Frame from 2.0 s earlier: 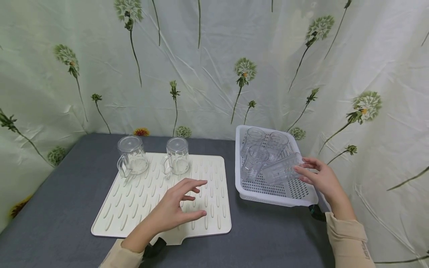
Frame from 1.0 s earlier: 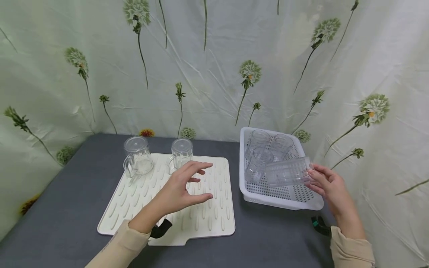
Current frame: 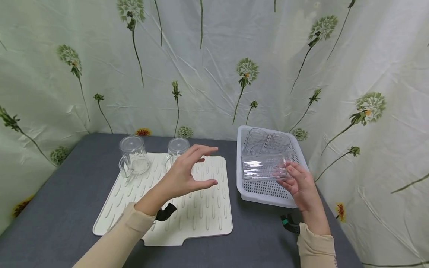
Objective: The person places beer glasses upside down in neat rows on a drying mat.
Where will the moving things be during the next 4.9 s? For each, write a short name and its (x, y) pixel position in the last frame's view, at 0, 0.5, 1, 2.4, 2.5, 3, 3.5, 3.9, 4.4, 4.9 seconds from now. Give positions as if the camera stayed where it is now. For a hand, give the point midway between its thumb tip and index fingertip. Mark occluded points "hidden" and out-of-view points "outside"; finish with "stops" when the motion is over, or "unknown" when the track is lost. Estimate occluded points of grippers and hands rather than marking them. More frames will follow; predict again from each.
clear beer mug: (265, 167) (256, 171) (244, 173) (238, 174) (238, 174) (233, 169) (229, 164) (227, 158) (222, 152) (219, 152)
left hand: (216, 167) (221, 171) (223, 173) (224, 176) (224, 176) (219, 170) (216, 163) (217, 157) (215, 150) (213, 148)
right hand: (283, 164) (272, 168) (263, 169) (257, 172) (257, 172) (253, 174) (253, 176) (258, 179) (266, 182) (271, 182)

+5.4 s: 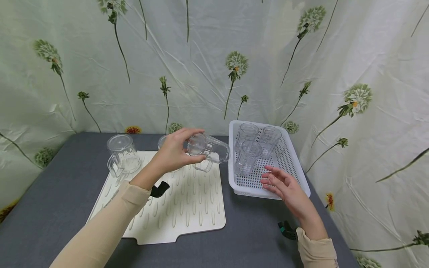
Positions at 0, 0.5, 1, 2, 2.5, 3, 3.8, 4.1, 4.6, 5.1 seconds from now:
right hand: (265, 172) (266, 169) (266, 166) (267, 160) (268, 158) (267, 155) (263, 152) (262, 152) (260, 152) (258, 151)

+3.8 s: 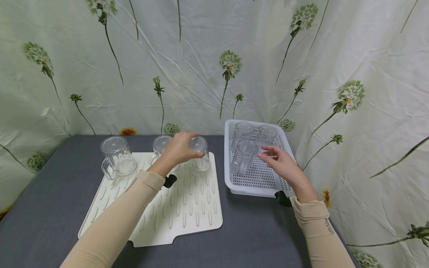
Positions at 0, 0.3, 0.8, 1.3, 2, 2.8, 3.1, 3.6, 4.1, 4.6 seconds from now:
left hand: (199, 145) (201, 144) (201, 144) (201, 143) (201, 143) (199, 143) (199, 143) (196, 145) (193, 146) (187, 147)
right hand: (258, 151) (257, 151) (256, 150) (253, 149) (249, 147) (245, 146) stops

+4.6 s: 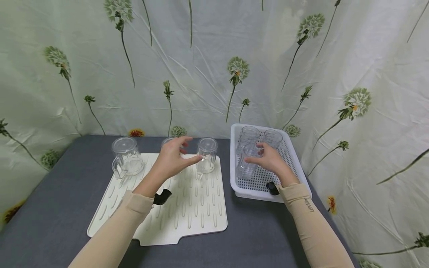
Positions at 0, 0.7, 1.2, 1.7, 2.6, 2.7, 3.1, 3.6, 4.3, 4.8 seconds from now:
clear beer mug: (249, 161) (252, 160) (253, 158) (254, 157) (253, 156) (253, 156) (249, 157) (241, 160) (219, 166) (203, 172)
left hand: (195, 149) (185, 152) (183, 158) (179, 162) (170, 174) (169, 175) (167, 179) stops
right hand: (250, 152) (254, 152) (256, 150) (258, 149) (261, 149) (261, 149) (258, 150) (254, 153) (234, 160) (219, 168)

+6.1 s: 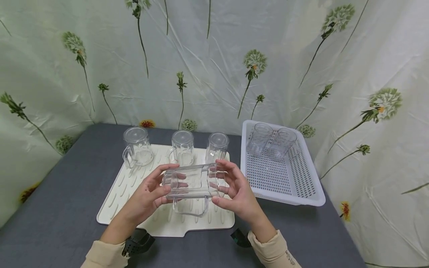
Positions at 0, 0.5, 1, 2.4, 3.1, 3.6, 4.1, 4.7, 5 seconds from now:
clear beer mug: (192, 182) (187, 183) (183, 183) (154, 173) (135, 173) (119, 176) (115, 180) (119, 180) (119, 179)
left hand: (173, 176) (168, 178) (162, 178) (135, 169) (120, 168) (112, 168) (111, 171) (116, 170) (116, 170)
right hand: (211, 180) (208, 182) (204, 184) (223, 173) (235, 166) (246, 158) (252, 152) (258, 148) (261, 147)

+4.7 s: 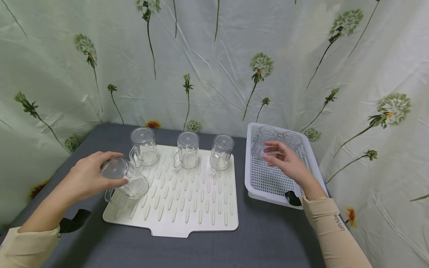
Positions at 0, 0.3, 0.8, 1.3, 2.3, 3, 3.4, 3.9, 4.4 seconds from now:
right hand: (263, 151) (266, 149) (269, 146) (272, 139) (272, 135) (270, 132) stops

